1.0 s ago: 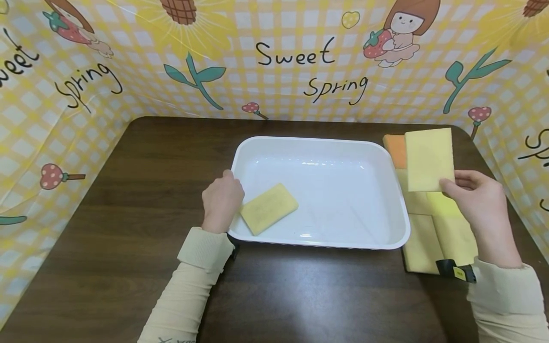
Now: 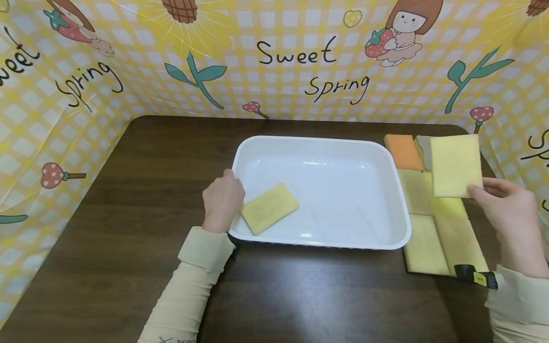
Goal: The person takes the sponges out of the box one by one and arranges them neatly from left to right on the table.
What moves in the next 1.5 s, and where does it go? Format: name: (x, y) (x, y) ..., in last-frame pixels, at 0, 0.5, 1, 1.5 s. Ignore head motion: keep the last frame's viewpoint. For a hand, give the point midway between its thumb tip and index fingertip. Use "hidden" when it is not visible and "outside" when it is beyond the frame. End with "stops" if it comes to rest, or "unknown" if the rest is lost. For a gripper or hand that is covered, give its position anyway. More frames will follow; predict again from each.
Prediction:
pale yellow sponge: (456, 166) (471, 169) (483, 173) (492, 176)
right hand: (463, 182) (477, 185) (487, 191) (499, 193)

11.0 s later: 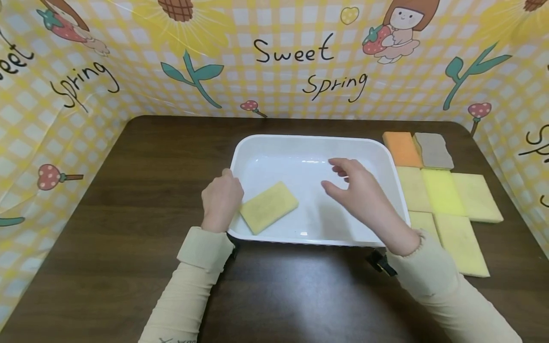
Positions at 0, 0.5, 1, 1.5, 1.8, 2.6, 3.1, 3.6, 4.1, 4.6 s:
right hand: (317, 173) (286, 187) (274, 191) (266, 194) (264, 194) (263, 197) (265, 198) (264, 201) stops

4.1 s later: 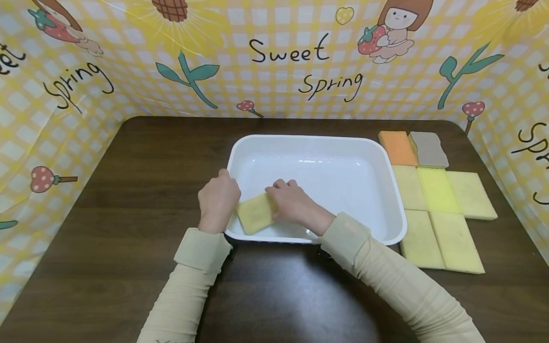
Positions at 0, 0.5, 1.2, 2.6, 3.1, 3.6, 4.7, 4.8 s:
yellow sponge with gray smudge: (265, 210) (266, 211) (267, 213) (274, 221) (276, 220) (276, 213) (282, 194) (282, 193)
right hand: (261, 203) (263, 205) (259, 208) (265, 210) (267, 209) (268, 204) (280, 186) (281, 186)

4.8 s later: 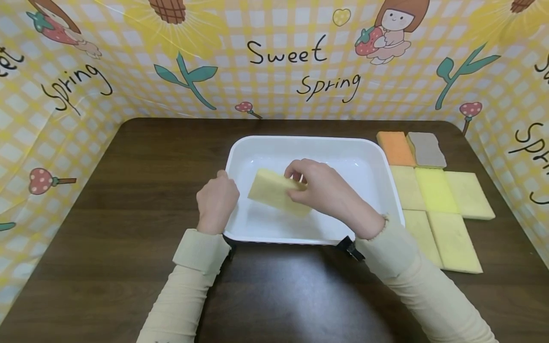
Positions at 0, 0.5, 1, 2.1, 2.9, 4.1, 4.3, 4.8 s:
yellow sponge with gray smudge: (280, 193) (285, 185) (296, 177) (325, 168) (346, 165) (372, 170) (377, 171) (392, 173)
right hand: (279, 186) (284, 179) (296, 174) (324, 165) (344, 161) (374, 165) (378, 167) (394, 167)

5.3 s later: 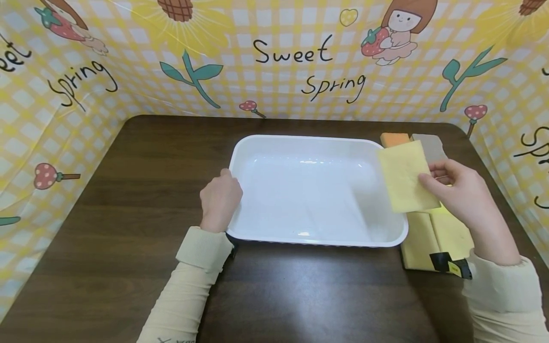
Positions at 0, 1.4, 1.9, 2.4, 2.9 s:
yellow sponge with gray smudge: (409, 177) (446, 189) (456, 194) (475, 204) hidden
right hand: (410, 173) (450, 185) (460, 190) (478, 200) unknown

